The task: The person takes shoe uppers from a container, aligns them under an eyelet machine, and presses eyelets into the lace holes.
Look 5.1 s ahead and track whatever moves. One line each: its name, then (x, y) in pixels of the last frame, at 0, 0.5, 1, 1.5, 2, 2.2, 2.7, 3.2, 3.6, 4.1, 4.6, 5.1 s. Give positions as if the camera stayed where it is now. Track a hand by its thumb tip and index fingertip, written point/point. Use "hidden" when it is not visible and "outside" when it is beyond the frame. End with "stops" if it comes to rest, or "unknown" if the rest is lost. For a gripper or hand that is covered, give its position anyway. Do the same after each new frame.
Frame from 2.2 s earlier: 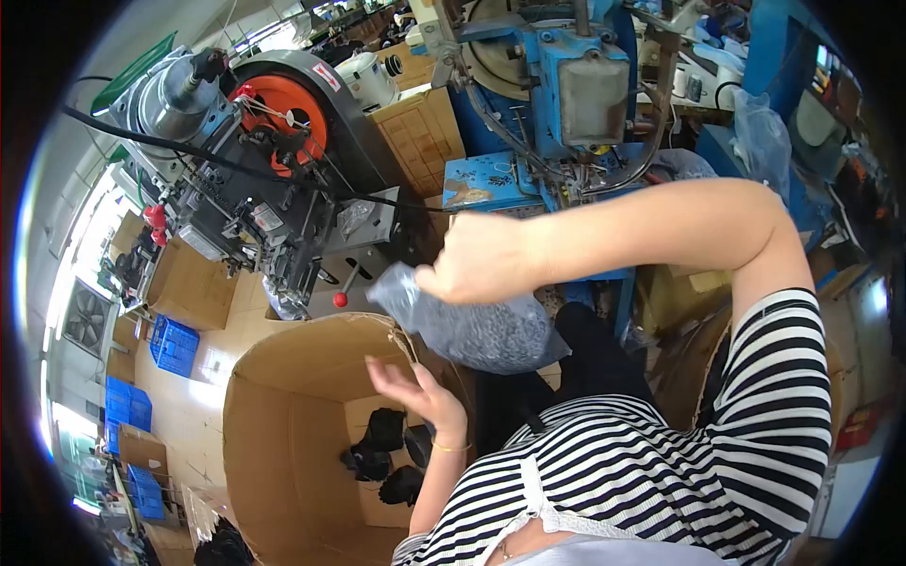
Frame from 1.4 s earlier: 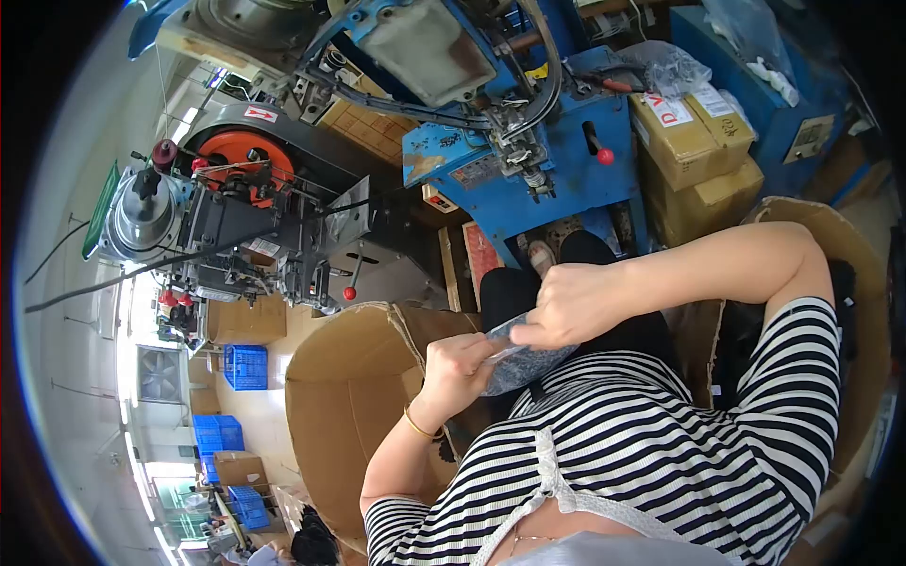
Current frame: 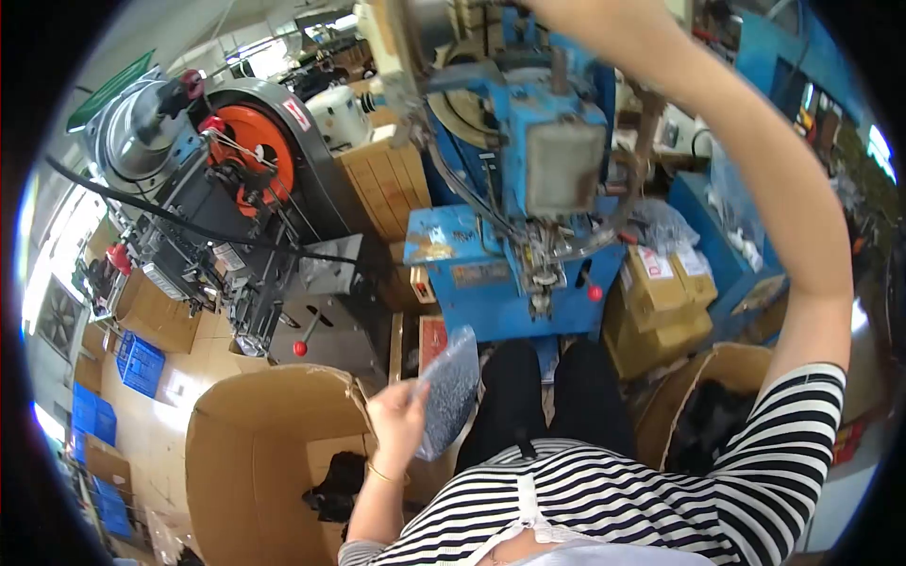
clear plastic bag of eyelets: (449, 393) (448, 409) (470, 445) (476, 412) (471, 412) (460, 416) (460, 416) (460, 416) hidden hidden hidden hidden
left hand: (425, 386)/(421, 385) (425, 402)/(425, 409) (447, 433)/(447, 435) (466, 416)/(464, 411) (470, 418)/(472, 421) (463, 404)/(467, 407) (479, 488)/(475, 492) (492, 463)/(487, 465) (473, 474)/(467, 475) (469, 491)/(465, 493) (483, 520)/(480, 522) (485, 525)/(482, 526)
right hand: outside (295, 78)/(322, 62) (523, 369)/(534, 358) (527, 371)/(537, 364) (527, 371)/(533, 362) (528, 368)/(531, 358) (615, 400)/(611, 394) (646, 407)/(647, 406) (602, 410)/(600, 420) (616, 435)/(613, 433) (595, 403)/(593, 398) (598, 414)/(594, 409)

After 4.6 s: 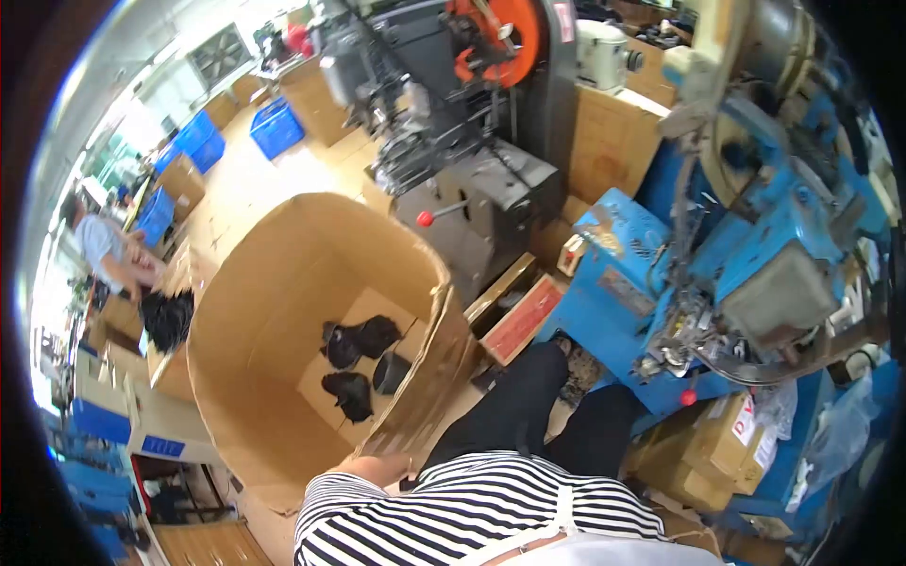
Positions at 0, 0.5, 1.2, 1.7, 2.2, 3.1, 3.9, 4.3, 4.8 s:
black leather shoe upper with zipper: hidden hidden outside (628, 551) outside (630, 462) (637, 440) (664, 423) (671, 399)
left hand: (433, 470)/(429, 468) (430, 474)/(428, 472) (567, 422)/(578, 416) (585, 463)/(596, 461) (658, 539)/(685, 540) (591, 481)/(601, 467) (615, 410)/(621, 403) (655, 375)/(659, 372) (672, 340)/(670, 323)
right hand: (598, 474)/(601, 467) (591, 483)/(592, 476) (635, 543)/(641, 539) (624, 563)/outside outside (662, 478)/(658, 468) (645, 462)/(644, 444) (682, 447)/(682, 448) (703, 415)/(696, 411)

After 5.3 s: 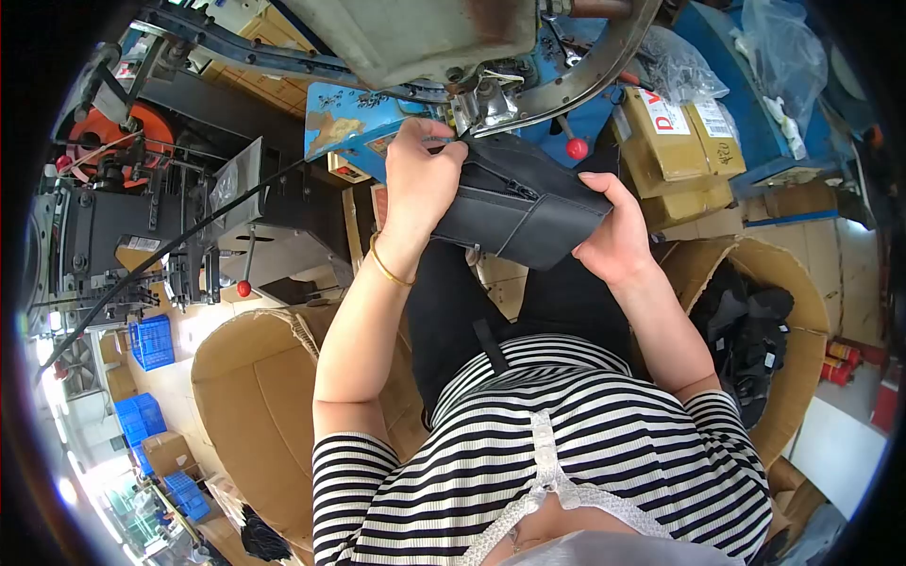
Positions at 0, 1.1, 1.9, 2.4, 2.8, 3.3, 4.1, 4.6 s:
black leather shoe upper with zipper: (521, 198) (510, 194) (484, 195) (483, 194) (485, 193) stops
left hand: (454, 144)/(441, 131) (456, 141)/(443, 144) (453, 145)/(428, 148) (454, 146)/(432, 150) (421, 121)/(415, 93) (430, 124)/(418, 122) (474, 156)/(468, 150) (472, 154)/(463, 145)
right hand: (588, 174)/(556, 176) (563, 164)/(560, 175) (534, 176)/(526, 177) (538, 173)/(526, 179) (539, 170)/(540, 177) (543, 165)/(528, 172) (537, 173)/(530, 175) (536, 172)/(524, 177)

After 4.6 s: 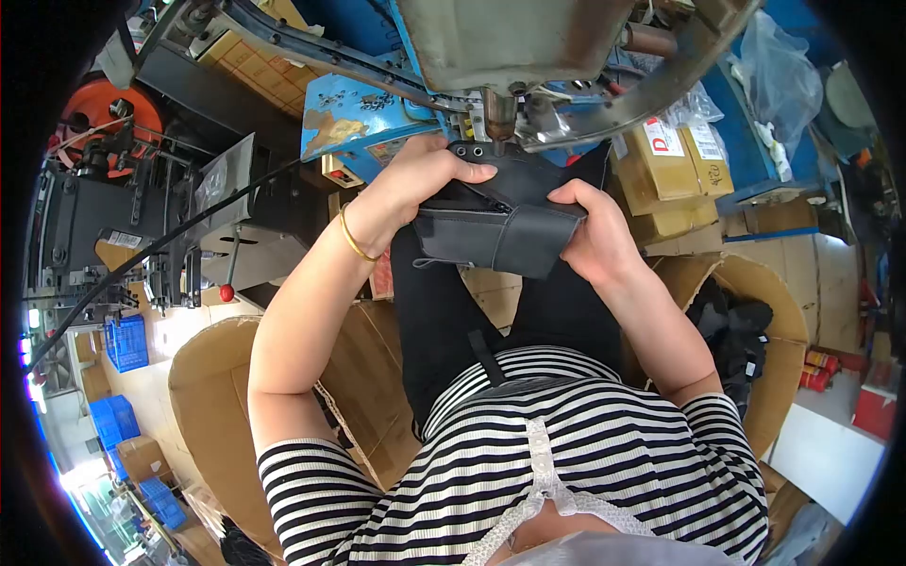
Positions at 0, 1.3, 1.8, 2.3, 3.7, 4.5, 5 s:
black leather shoe upper with zipper: (507, 209) (499, 207) (492, 199) (485, 204) (502, 276) (481, 330) (468, 316)
left hand: (492, 167)/(478, 157) (478, 164)/(457, 151) (481, 157)/(467, 159) (482, 153)/(466, 158) (502, 243)/(493, 248) (475, 312)/(458, 314) (457, 205)/(459, 163)
right hand: (556, 190)/(542, 194) (525, 200)/(520, 191) (505, 202)/(505, 186) (500, 193)/(498, 178) (514, 297)/(501, 268) (557, 126)/(566, 105) (507, 304)/(513, 295)

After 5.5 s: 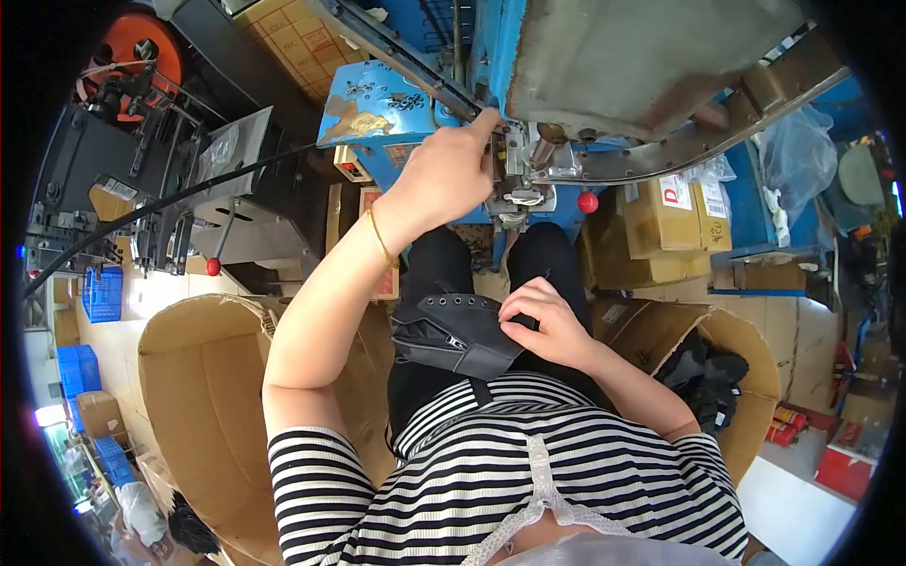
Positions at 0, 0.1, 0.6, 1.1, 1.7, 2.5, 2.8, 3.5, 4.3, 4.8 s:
black leather shoe upper with zipper: (459, 335) (458, 335) (462, 337) (481, 340) (479, 344) (475, 343) (472, 342) (471, 342) (474, 331) (470, 330)
curved metal eyelet feed chute: (679, 149) (679, 149) (679, 149) (679, 149) (708, 159) (711, 155) (710, 154) (711, 157) (690, 164) (690, 164)
left hand: (479, 159)/(488, 121) (475, 158)/(487, 119) (477, 242)/(468, 227) (486, 313)/(465, 301) (481, 315)/(456, 307) (477, 316)/(451, 308) (475, 316)/(449, 306) (472, 315)/(447, 307) (466, 284)/(463, 275) (480, 150)/(486, 130)
right hand: (507, 329)/(511, 323) (507, 327)/(511, 322) (507, 327)/(509, 320) (606, 176)/(620, 146) (631, 175)/(633, 165) (627, 175)/(629, 162) (623, 173)/(624, 161) (621, 174)/(623, 160) (509, 318)/(515, 279) (520, 326)/(525, 290)

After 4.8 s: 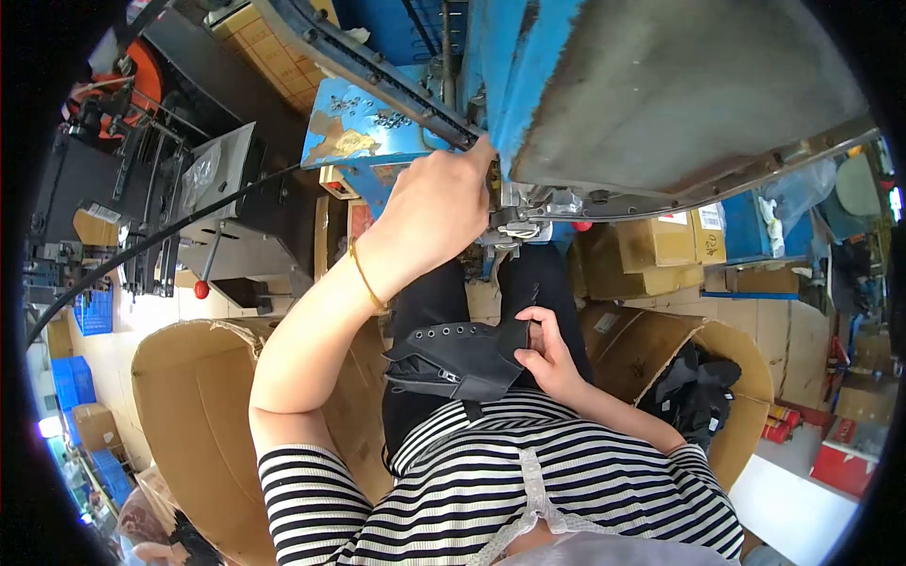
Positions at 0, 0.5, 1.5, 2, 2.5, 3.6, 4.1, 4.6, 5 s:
black leather shoe upper with zipper: (464, 359) (460, 358) (501, 363) (499, 358) (497, 363) (507, 278) (500, 273) (498, 274) (503, 310)
curved metal eyelet feed chute: (694, 197) (694, 197) (723, 193) (718, 193) (680, 210) stops
left hand: (473, 182)/(479, 159) (486, 208)/(484, 196) (504, 368)/(479, 330) (498, 366)/(474, 330) (488, 370)/(479, 352) (512, 220)/(502, 222) (510, 215)/(496, 219) (504, 221)/(496, 218) (496, 251)/(495, 260)
right hand: (515, 354)/(519, 318) (520, 352)/(520, 314) (635, 207)/(631, 196) (623, 203)/(622, 195) (540, 327)/(548, 323) (565, 239)/(540, 241) (561, 230)/(538, 231) (554, 238)/(529, 241) (553, 271)/(529, 284)

